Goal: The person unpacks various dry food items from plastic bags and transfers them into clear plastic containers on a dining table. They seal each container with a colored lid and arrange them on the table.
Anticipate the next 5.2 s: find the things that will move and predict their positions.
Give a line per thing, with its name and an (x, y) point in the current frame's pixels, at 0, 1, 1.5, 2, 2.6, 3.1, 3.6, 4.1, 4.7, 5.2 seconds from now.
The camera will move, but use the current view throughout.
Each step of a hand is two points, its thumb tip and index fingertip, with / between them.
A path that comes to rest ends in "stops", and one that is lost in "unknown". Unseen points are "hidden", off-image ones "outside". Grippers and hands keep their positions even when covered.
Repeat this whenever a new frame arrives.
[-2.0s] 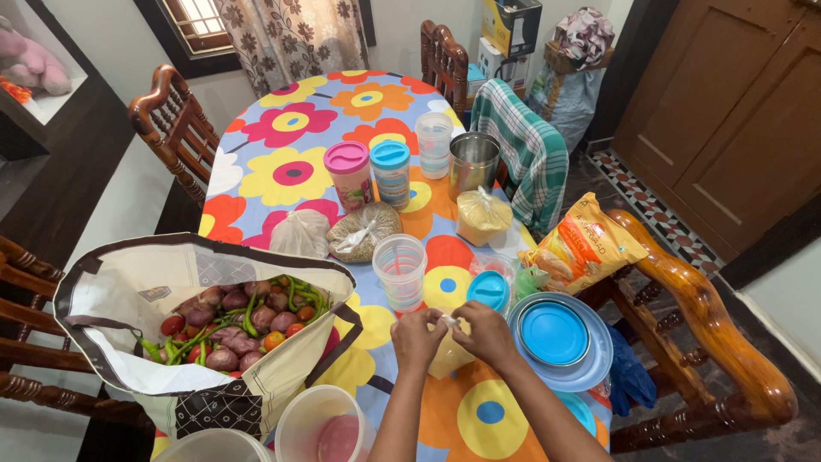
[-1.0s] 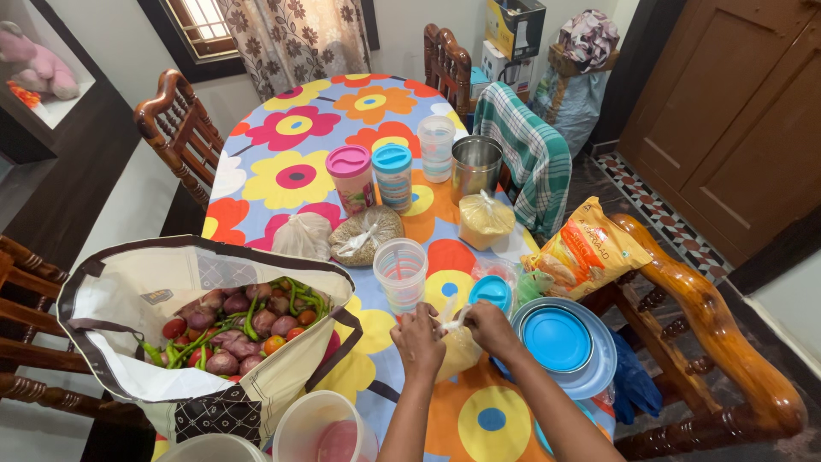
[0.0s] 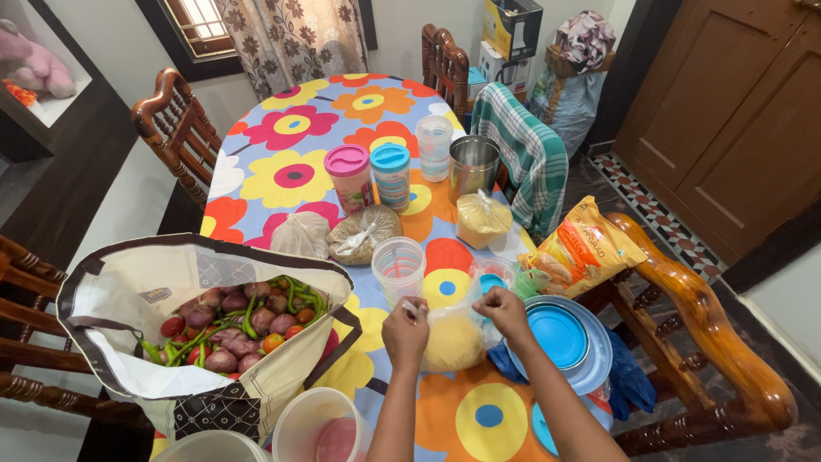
clear plastic bag of yellow grain: (452, 339) (449, 349) (436, 357) (436, 345) (437, 348) (437, 355) (436, 342) (400, 302) (408, 276) (415, 272)
clear plastic container: (399, 269) (399, 269) (399, 269) (411, 269) (451, 272) stops
left hand: (429, 305)/(426, 307) (430, 311)/(421, 284) (420, 318)/(412, 321) (417, 317)/(407, 321) (422, 310)/(408, 309) (422, 318)/(411, 320) (382, 333)/(387, 316) (359, 343)/(392, 278) (397, 282)/(384, 267) (407, 267)/(386, 256)
right hand: (472, 307)/(479, 306) (437, 320)/(445, 308) (422, 314)/(420, 307) (435, 279)/(430, 269) (435, 321)/(439, 301) (419, 323)/(418, 320) (425, 303)/(425, 311) (417, 235)/(418, 250) (440, 247)/(436, 240) (440, 257)/(438, 239)

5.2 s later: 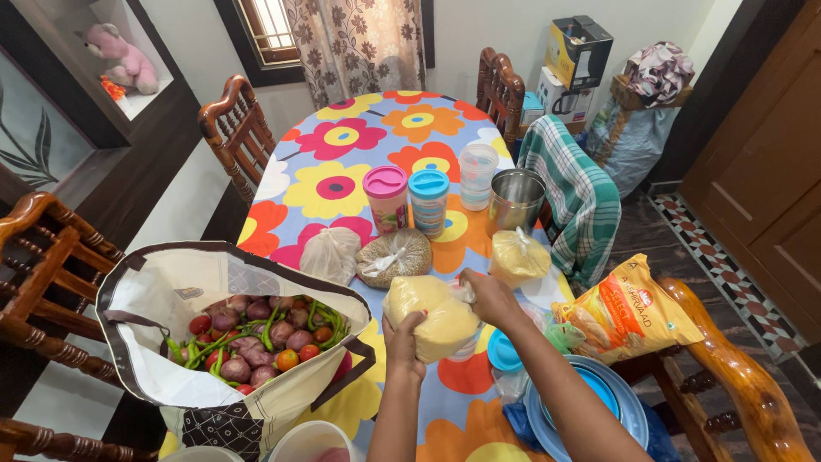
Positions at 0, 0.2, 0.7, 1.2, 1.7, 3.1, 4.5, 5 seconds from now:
clear plastic bag of yellow grain: (431, 316) (433, 313) (434, 307) (438, 294) (446, 296) (459, 298) stops
left hand: (422, 312)/(403, 294) (423, 310)/(404, 292) (423, 301)/(404, 288) (433, 286)/(409, 277) (440, 284)/(421, 274) (435, 284)/(430, 289) (442, 277)/(438, 276) (439, 267)/(437, 267)
right hand: (461, 303)/(461, 283) (471, 312)/(458, 294) (476, 325)/(466, 303) (478, 309)/(469, 302) (485, 313)/(467, 287) (486, 281)/(485, 279) (484, 293)/(481, 282) (496, 281)/(490, 274)

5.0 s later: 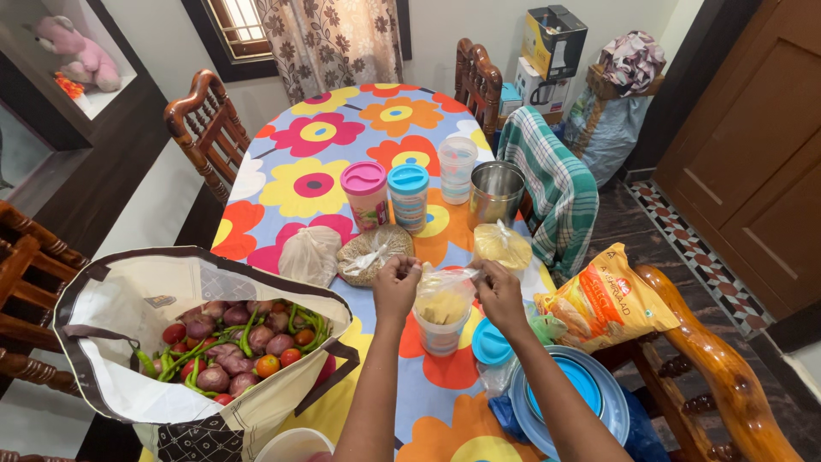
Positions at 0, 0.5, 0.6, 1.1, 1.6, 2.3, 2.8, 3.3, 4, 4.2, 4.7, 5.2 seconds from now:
clear plastic bag of yellow grain: (444, 295) (439, 294) (437, 295) (441, 293) (444, 291) (441, 282) (445, 271) (443, 272) (454, 258) (438, 258) (414, 264) (429, 256)
left hand: (418, 263)/(416, 264) (423, 266)/(409, 269) (423, 264)/(408, 267) (427, 271)/(417, 274) (431, 270)/(418, 276) (410, 267)/(405, 260) (431, 276)/(413, 260) (422, 289)/(417, 268) (421, 300)/(423, 277) (419, 299)/(421, 281) (420, 300)/(426, 299) (414, 297)/(420, 285)
right hand: (476, 276)/(470, 269) (452, 283)/(455, 271) (448, 277)/(453, 276) (456, 264)/(458, 263) (465, 267)/(464, 258) (455, 291)/(459, 279) (442, 299)/(454, 271) (440, 292)/(442, 281) (453, 292)/(466, 289) (451, 281)/(464, 285) (434, 306)/(438, 268) (441, 285)/(444, 275)

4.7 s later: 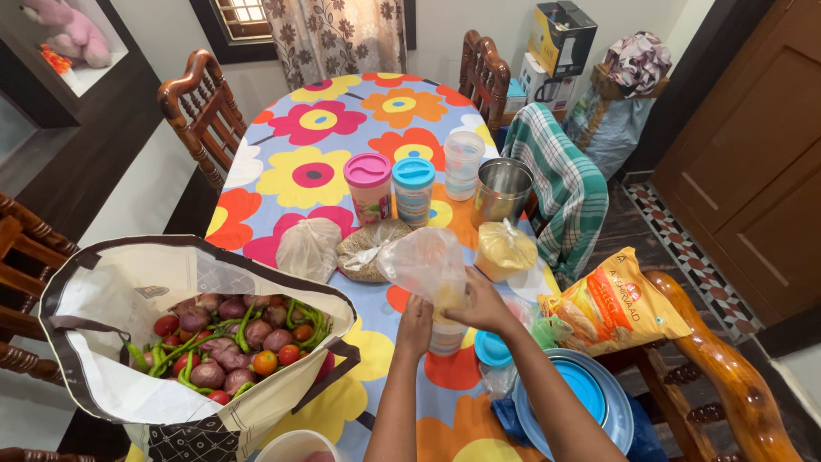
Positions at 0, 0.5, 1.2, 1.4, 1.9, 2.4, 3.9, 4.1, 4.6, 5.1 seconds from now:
clear plastic bag of yellow grain: (425, 264) (439, 257) (429, 235) (413, 238) (395, 236) (397, 237) (509, 243) (515, 262) (527, 279) (507, 327)
blue container lid: (493, 348) (493, 348) (493, 348) (493, 348) (493, 348) (493, 348) (493, 348) (493, 348) (542, 327) (511, 317)
left hand: (426, 301)/(433, 299) (421, 297)/(427, 285) (462, 289)/(434, 263) (436, 272)/(429, 267) (420, 266)/(421, 266) (428, 264)/(417, 263) (521, 294)/(514, 262) (509, 302)/(507, 275) (507, 313)/(506, 297) (504, 345)/(500, 326)
right hand: (445, 308)/(449, 269) (451, 287)/(453, 276) (441, 289)/(452, 282) (459, 309)/(458, 281) (459, 292)/(460, 287) (468, 284)/(471, 278) (516, 307)/(521, 284) (526, 318)/(531, 301) (559, 312)/(571, 304) (524, 325)/(518, 309)

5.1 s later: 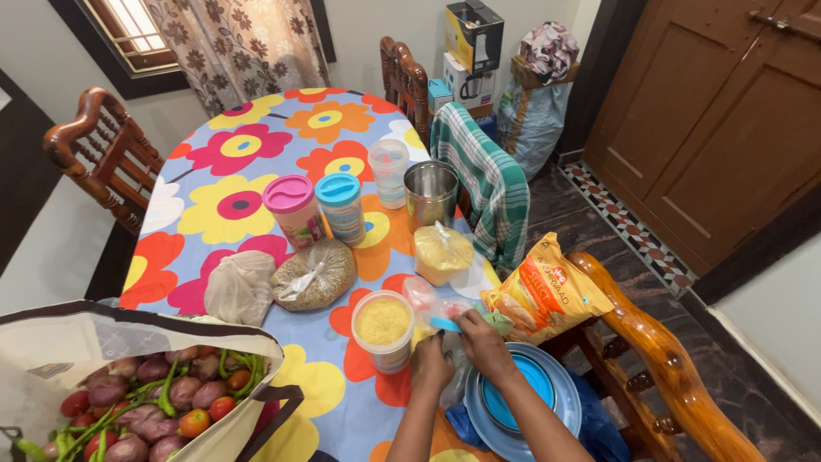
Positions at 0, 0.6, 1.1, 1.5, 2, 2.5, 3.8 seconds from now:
clear plastic container: (385, 332) (389, 333) (384, 340) (382, 346) (386, 349) (389, 342) (384, 326)
blue container lid: (448, 325) (444, 295) (393, 310) (377, 317) (377, 320) (389, 317) (379, 295)
left hand: (449, 353)/(443, 333) (375, 313)/(368, 300) (349, 322)/(350, 306) (346, 318)/(352, 306) (359, 317)/(353, 305) (358, 309)/(356, 309) (352, 276)/(364, 276)
right hand: (460, 332)/(452, 317) (452, 303)/(452, 288) (395, 344)/(391, 328) (371, 357)/(369, 327) (372, 366)/(364, 303) (385, 297)/(396, 285) (372, 323)/(371, 272)

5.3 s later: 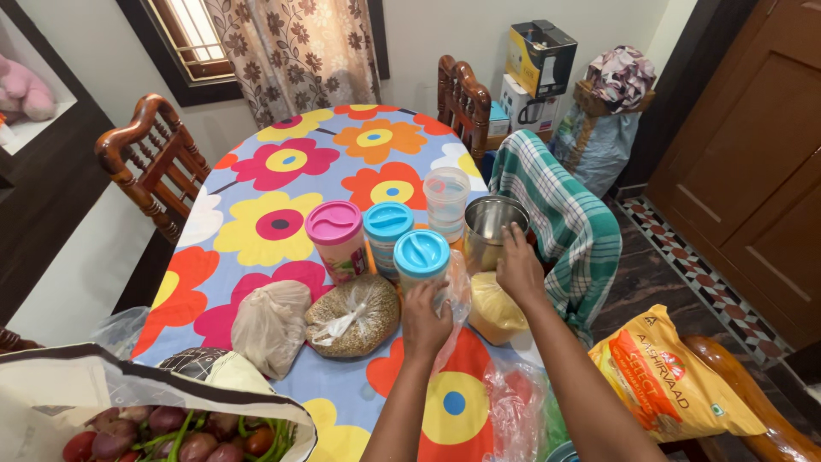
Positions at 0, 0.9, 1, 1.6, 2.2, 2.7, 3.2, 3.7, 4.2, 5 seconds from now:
steel canister: (494, 232) (486, 279) (462, 313) (437, 374) (442, 370) (442, 370) (442, 370) (442, 370) (442, 370) (486, 347)
knotted plastic bag of brown seeds: (351, 316) (351, 316) (351, 316) (351, 316) (351, 316) (346, 313) (348, 316) (344, 366) (357, 435) (364, 431)
left hand: (446, 304)/(445, 283) (409, 331)/(405, 318) (396, 335)/(394, 325) (365, 382)/(355, 364) (306, 379)/(287, 346) (308, 358)/(293, 332) (306, 362)/(291, 336) (316, 383)/(302, 349) (359, 430)/(358, 390) outside/(369, 430)
right hand: (500, 261)/(505, 228) (507, 300)/(502, 293) (489, 337)/(484, 328) (463, 418)/(452, 411) (344, 405)/(341, 371) (343, 353)/(334, 320) (349, 342)/(345, 334) (338, 390)/(338, 384) (369, 451)/(367, 438) (488, 402)/(485, 398)

